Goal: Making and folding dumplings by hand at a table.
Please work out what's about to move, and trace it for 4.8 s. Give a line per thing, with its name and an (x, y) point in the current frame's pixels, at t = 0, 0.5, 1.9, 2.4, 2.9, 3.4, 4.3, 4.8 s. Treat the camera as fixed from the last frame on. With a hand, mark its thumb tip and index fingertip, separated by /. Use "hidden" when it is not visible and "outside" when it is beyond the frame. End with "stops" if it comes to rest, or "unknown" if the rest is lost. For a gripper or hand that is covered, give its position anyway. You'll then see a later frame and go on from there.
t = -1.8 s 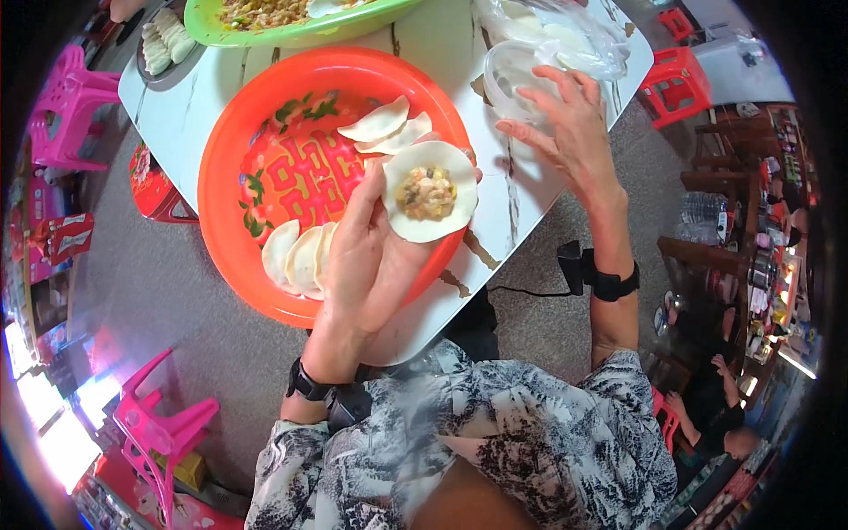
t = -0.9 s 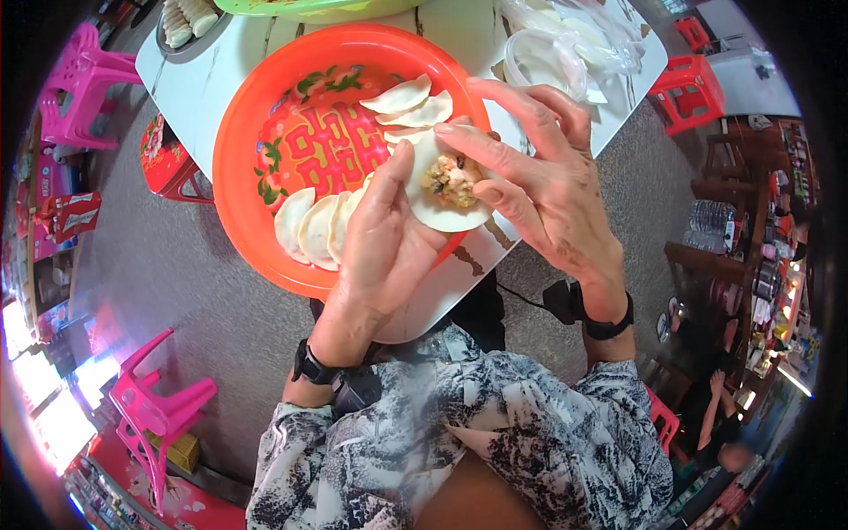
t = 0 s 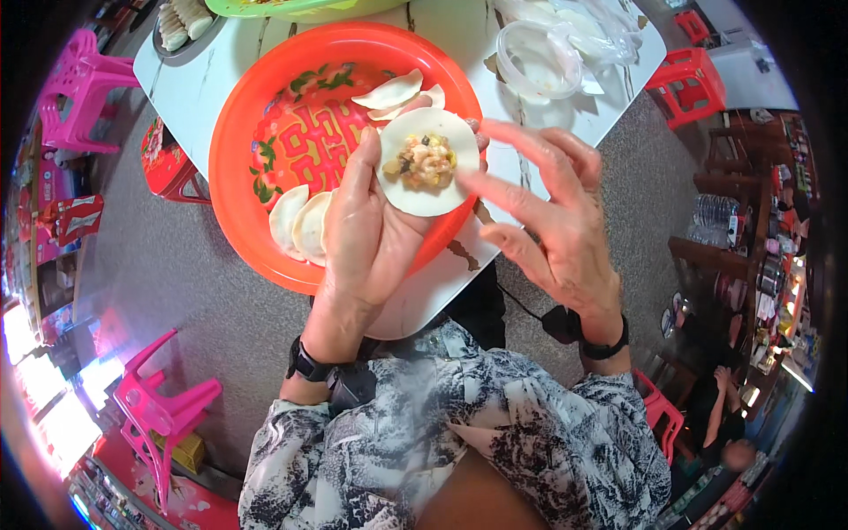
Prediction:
white dumpling wrapper with filling: (427, 162) (423, 172) (439, 155) (442, 156) (438, 158) (423, 157) (383, 159) (386, 193)
left hand: (363, 130)/(423, 106) (364, 135)/(423, 113) (383, 131)/(443, 109) (379, 137)/(443, 109) (361, 137)/(448, 113) (336, 134)/(425, 103) (324, 136)/(379, 100) (330, 159)/(400, 128)
right hand: (486, 228)/(473, 176) (556, 84)/(551, 72) (430, 250)/(424, 192) (422, 236)/(420, 174) (408, 228)/(406, 163) (413, 240)/(412, 181) (416, 244)/(409, 202) (430, 272)/(433, 219)

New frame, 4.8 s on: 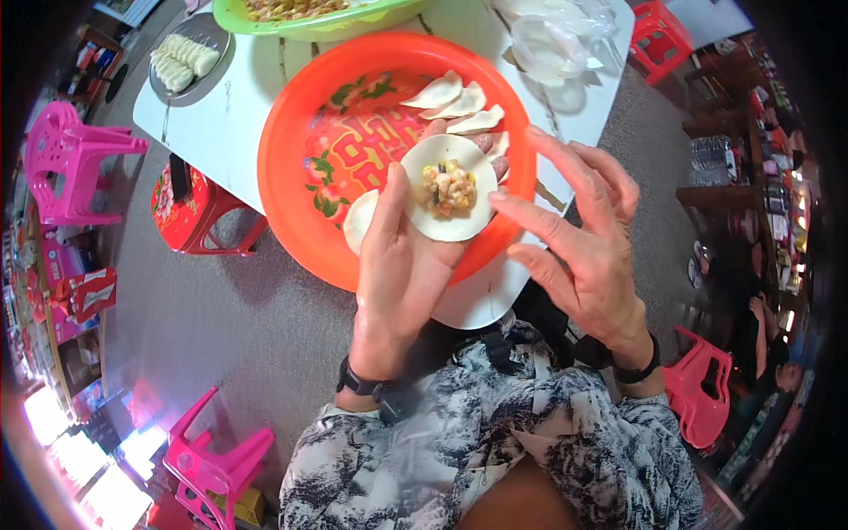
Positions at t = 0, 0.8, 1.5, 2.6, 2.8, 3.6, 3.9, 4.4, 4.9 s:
white dumpling wrapper with filling: (448, 187) (519, 236) (468, 260) (469, 331) (460, 308) (460, 210) (455, 204) (466, 226) (447, 245)
left hand: (390, 161)/(445, 125) (436, 205)/(518, 179) (365, 261)/(436, 198) (366, 316)/(454, 248) (361, 290)/(444, 235) (454, 190)/(462, 161) (467, 193)/(471, 162) (454, 205)/(480, 175) (485, 257)/(465, 190)
right hand: (513, 249)/(503, 200) (541, 294)/(526, 248) (538, 241)/(479, 197) (519, 349)/(505, 359) (503, 323)/(495, 327) (501, 231)/(497, 219) (491, 213)/(492, 201) (485, 217)/(487, 205) (474, 239)/(470, 218)

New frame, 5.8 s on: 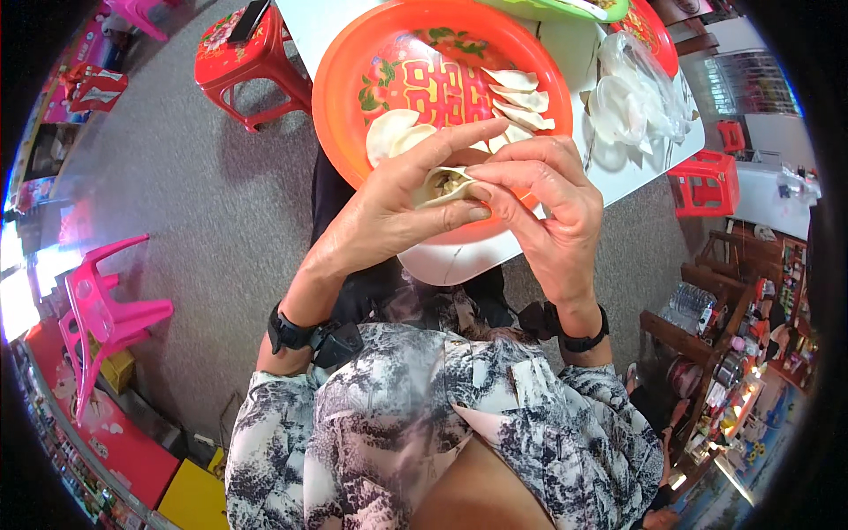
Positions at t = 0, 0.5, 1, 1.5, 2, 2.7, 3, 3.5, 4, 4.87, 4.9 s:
white dumpling wrapper with filling: (450, 187) (463, 184) (467, 195) (473, 191) (479, 189) (466, 186) (475, 188) (460, 187) (476, 186) (453, 184) (453, 183)
left hand: (484, 210)/(493, 122) (480, 211)/(491, 115) (492, 226)/(507, 115) (500, 221)/(500, 121) (493, 216)/(502, 107) (486, 210)/(487, 109) (484, 212)/(487, 109) (484, 208)/(487, 109) (483, 211)/(481, 121) (473, 207)/(474, 114) (471, 206)/(473, 114)
right hand: (485, 193)/(481, 174) (492, 200)/(498, 172) (490, 204)/(492, 176) (501, 190)/(502, 177) (490, 200)/(493, 166) (490, 197)/(490, 174) (480, 205)/(477, 165) (477, 193)/(476, 179) (472, 198)/(475, 166) (458, 189)/(457, 170) (457, 188)/(456, 172)

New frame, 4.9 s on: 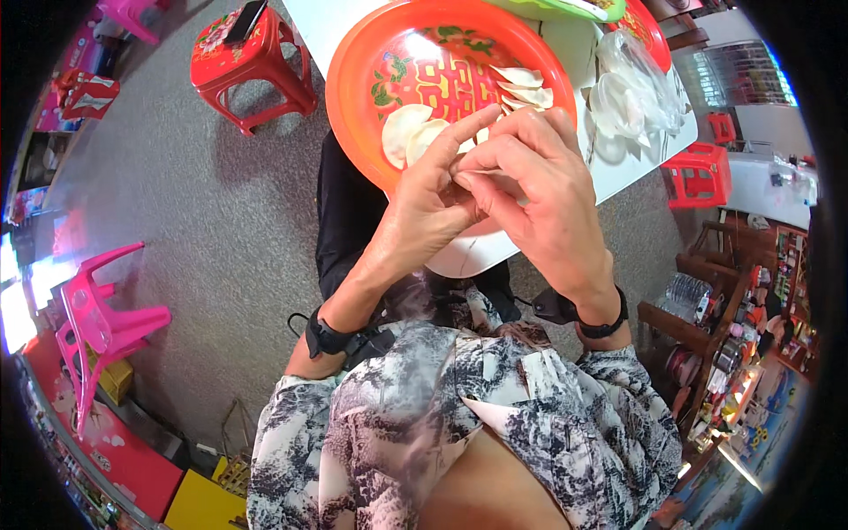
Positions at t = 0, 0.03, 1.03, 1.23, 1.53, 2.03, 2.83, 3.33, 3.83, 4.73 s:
white dumpling wrapper with filling: (472, 175) (472, 174) (480, 168) (481, 168) (480, 155) (486, 162) (472, 156) (490, 165) (472, 168) (502, 156)
left hand: (489, 197)/(489, 108) (488, 197)/(488, 108) (464, 156)/(479, 117) (464, 153)/(484, 122) (452, 150)/(479, 126) (462, 145)/(479, 113) (480, 163)/(478, 118) (476, 160)/(490, 132) (481, 177)/(483, 130) (503, 169)/(497, 125)
right hand: (478, 179)/(478, 161) (477, 179)/(477, 163) (493, 151)/(494, 141) (491, 153)/(495, 143) (487, 155)/(487, 137) (504, 159)/(504, 144) (503, 170)/(504, 143) (508, 167)/(514, 149) (510, 165)/(513, 150) (536, 180)/(545, 151)

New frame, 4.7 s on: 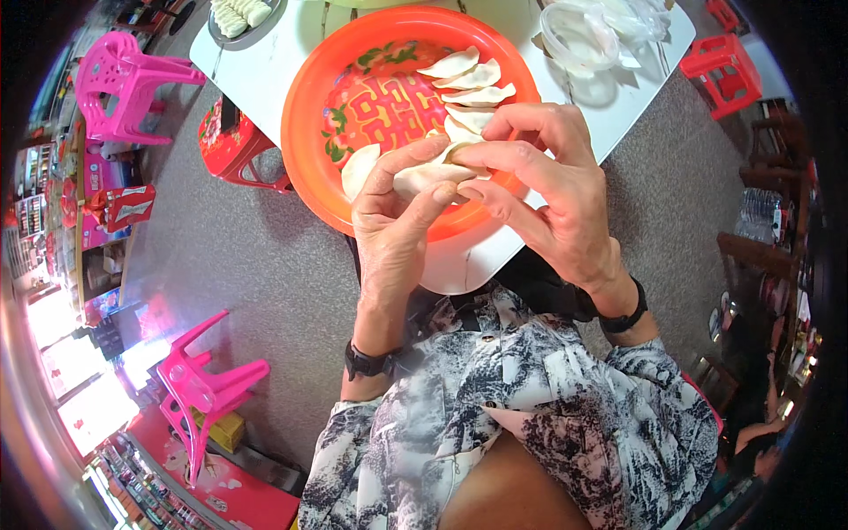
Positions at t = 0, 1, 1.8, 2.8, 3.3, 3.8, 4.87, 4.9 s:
white dumpling wrapper with filling: (436, 176) (439, 181) (434, 178) (448, 181) (454, 176) (458, 180) (455, 193) (455, 194)
left hand: (448, 186)/(429, 141) (439, 184)/(436, 161) (446, 184)/(441, 152) (457, 180)/(451, 152) (458, 183)/(434, 141) (474, 195)/(429, 120) (483, 212)/(428, 113) (484, 212)/(428, 112)
right hand: (480, 187)/(472, 154) (474, 183)/(476, 161) (474, 180)/(473, 158) (486, 188)/(483, 155) (478, 184)/(460, 140) (472, 189)/(465, 131) (475, 189)/(454, 146) (477, 187)/(453, 148)

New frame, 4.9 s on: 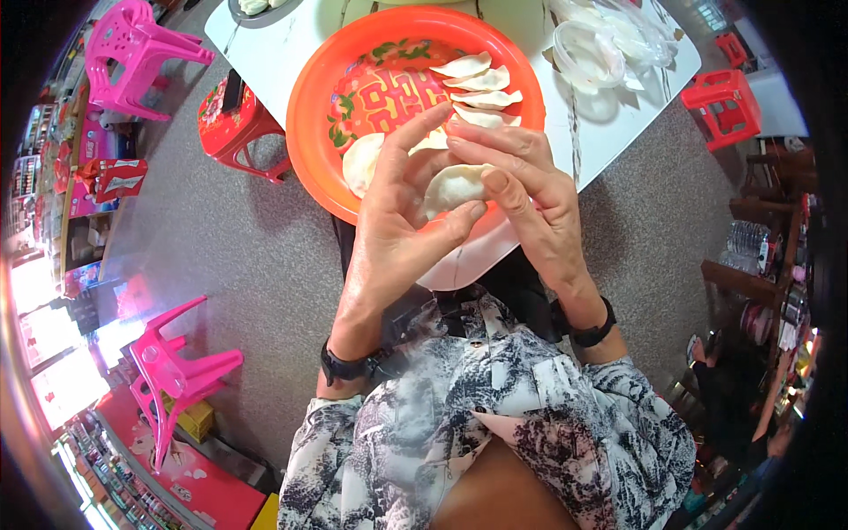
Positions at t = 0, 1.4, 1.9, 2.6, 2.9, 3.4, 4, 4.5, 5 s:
white dumpling wrapper with filling: (458, 188) (475, 178) (466, 180) (467, 185) (482, 188) (481, 195) (467, 194) (447, 169) (439, 165)
left hand: (485, 209)/(440, 106) (479, 201)/(413, 104) (490, 204)/(418, 110) (485, 208)/(413, 109) (484, 217)/(414, 102) (484, 223)/(416, 103) (474, 218)/(420, 101) (458, 184)/(385, 102) (459, 181)/(420, 113)
right hand: (481, 183)/(461, 143) (471, 197)/(464, 129) (474, 184)/(451, 154) (462, 200)/(448, 163) (460, 208)/(449, 148) (468, 204)/(454, 159) (458, 205)/(449, 186) (474, 175)/(464, 123) (454, 165)/(444, 138)

